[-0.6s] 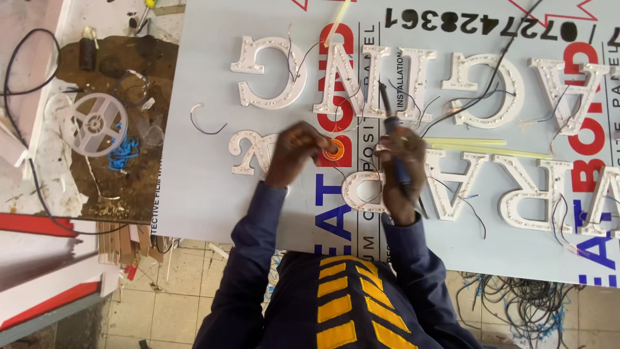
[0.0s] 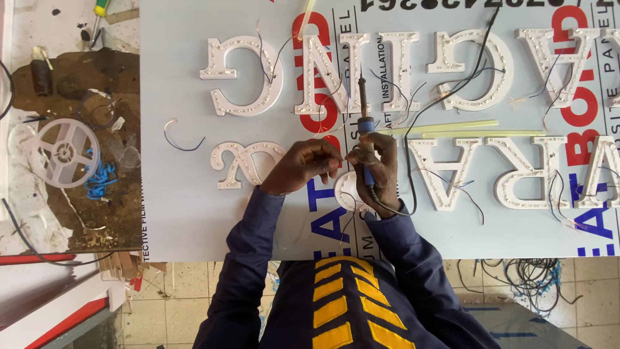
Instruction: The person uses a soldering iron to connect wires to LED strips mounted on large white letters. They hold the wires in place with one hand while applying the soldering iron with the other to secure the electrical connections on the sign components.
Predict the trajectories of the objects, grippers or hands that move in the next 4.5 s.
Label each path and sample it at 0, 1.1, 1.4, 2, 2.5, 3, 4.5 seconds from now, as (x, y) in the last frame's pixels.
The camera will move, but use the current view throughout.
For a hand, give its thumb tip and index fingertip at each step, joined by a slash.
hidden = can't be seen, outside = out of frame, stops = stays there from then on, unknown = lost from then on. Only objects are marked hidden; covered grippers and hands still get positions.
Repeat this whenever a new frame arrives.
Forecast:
blue-handled soldering iron: (366, 131) (389, 80) (381, 81) stops
thin silver solder wire: (344, 160) (343, 67) stops
left hand: (338, 163)/(341, 161) (338, 67)/(339, 70) stops
right hand: (356, 153)/(356, 159) (391, 87)/(393, 83) (383, 90)/(385, 85) (381, 93)/(384, 86) stops

